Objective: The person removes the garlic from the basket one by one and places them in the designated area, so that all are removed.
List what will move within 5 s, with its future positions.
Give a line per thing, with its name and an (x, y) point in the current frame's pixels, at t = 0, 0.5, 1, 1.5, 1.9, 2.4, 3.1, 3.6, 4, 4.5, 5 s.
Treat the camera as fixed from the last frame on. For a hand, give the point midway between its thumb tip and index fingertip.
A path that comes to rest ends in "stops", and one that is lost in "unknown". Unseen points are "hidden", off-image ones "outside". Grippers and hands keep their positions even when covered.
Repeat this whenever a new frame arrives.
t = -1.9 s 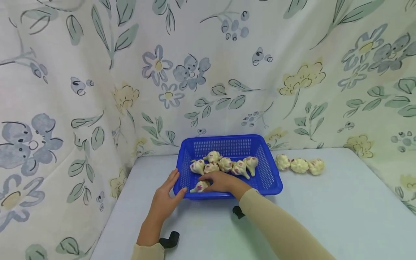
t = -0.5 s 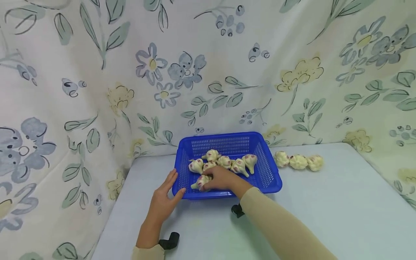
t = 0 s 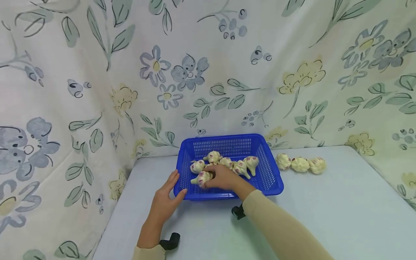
white garlic bulb with purple streaks: (203, 179) (207, 167) (268, 137) (338, 149) (335, 165) stops
right hand: (201, 180) (206, 167) (270, 138) (343, 148) (341, 164) (342, 165) (343, 166) (343, 167) (343, 167) (347, 167) (348, 167)

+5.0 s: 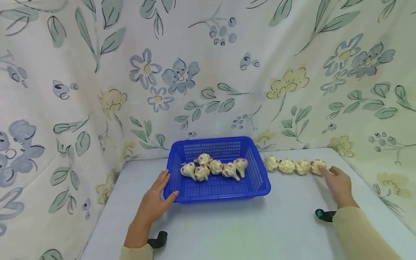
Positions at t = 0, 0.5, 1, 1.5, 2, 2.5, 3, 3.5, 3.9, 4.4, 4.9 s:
white garlic bulb with purple streaks: (229, 170) (229, 170) (229, 170) (228, 171) (230, 177) (230, 178) (231, 181) (231, 181) (231, 182) (229, 180) (228, 178)
right hand: (331, 167) (298, 145) (242, 159) (226, 171) (227, 180) (228, 178) (229, 183) (229, 183) (229, 181) (226, 181) (225, 177)

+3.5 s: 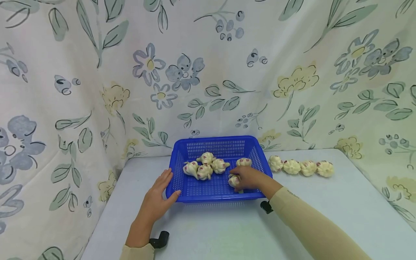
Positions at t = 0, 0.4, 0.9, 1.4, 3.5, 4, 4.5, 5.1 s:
white garlic bulb with purple streaks: (235, 181) (235, 182) (233, 180) (231, 178) (347, 179) (342, 177) stops
right hand: (232, 183) (232, 182) (230, 181) (228, 177) (353, 175) (346, 175) unknown

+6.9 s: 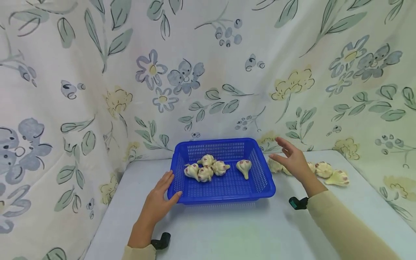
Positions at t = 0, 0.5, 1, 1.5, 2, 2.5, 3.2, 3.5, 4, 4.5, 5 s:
right hand: (273, 146) (247, 152) (240, 156) (240, 163) (243, 169) (243, 174) (243, 174) (242, 174) (242, 171) (242, 166) (242, 162)

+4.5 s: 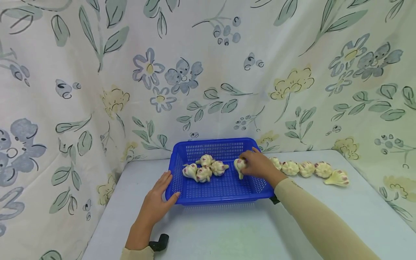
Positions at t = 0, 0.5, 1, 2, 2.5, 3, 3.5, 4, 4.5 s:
white garlic bulb with purple streaks: (240, 166) (241, 161) (242, 157) (282, 150) (311, 169) (321, 180) (321, 183) (319, 182) (319, 181)
left hand: (175, 185) (175, 185) (174, 185) (175, 185) (173, 184) (170, 178) stops
right hand: (240, 166) (240, 162) (242, 157) (283, 149) (313, 167) (323, 179) stops

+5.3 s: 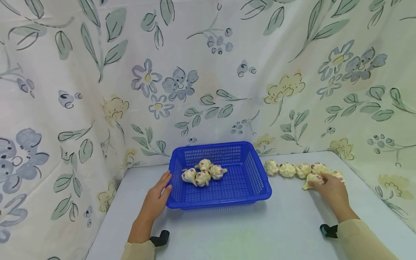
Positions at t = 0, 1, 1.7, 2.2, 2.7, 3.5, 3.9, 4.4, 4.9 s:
white garlic bulb with purple streaks: (216, 172) (216, 172) (216, 172) (216, 172) (216, 172) (216, 169) (216, 165) (222, 158) (237, 154)
right hand: (317, 180) (282, 145) (223, 141) (212, 160) (210, 171) (213, 170) (213, 163) (220, 154) (234, 150)

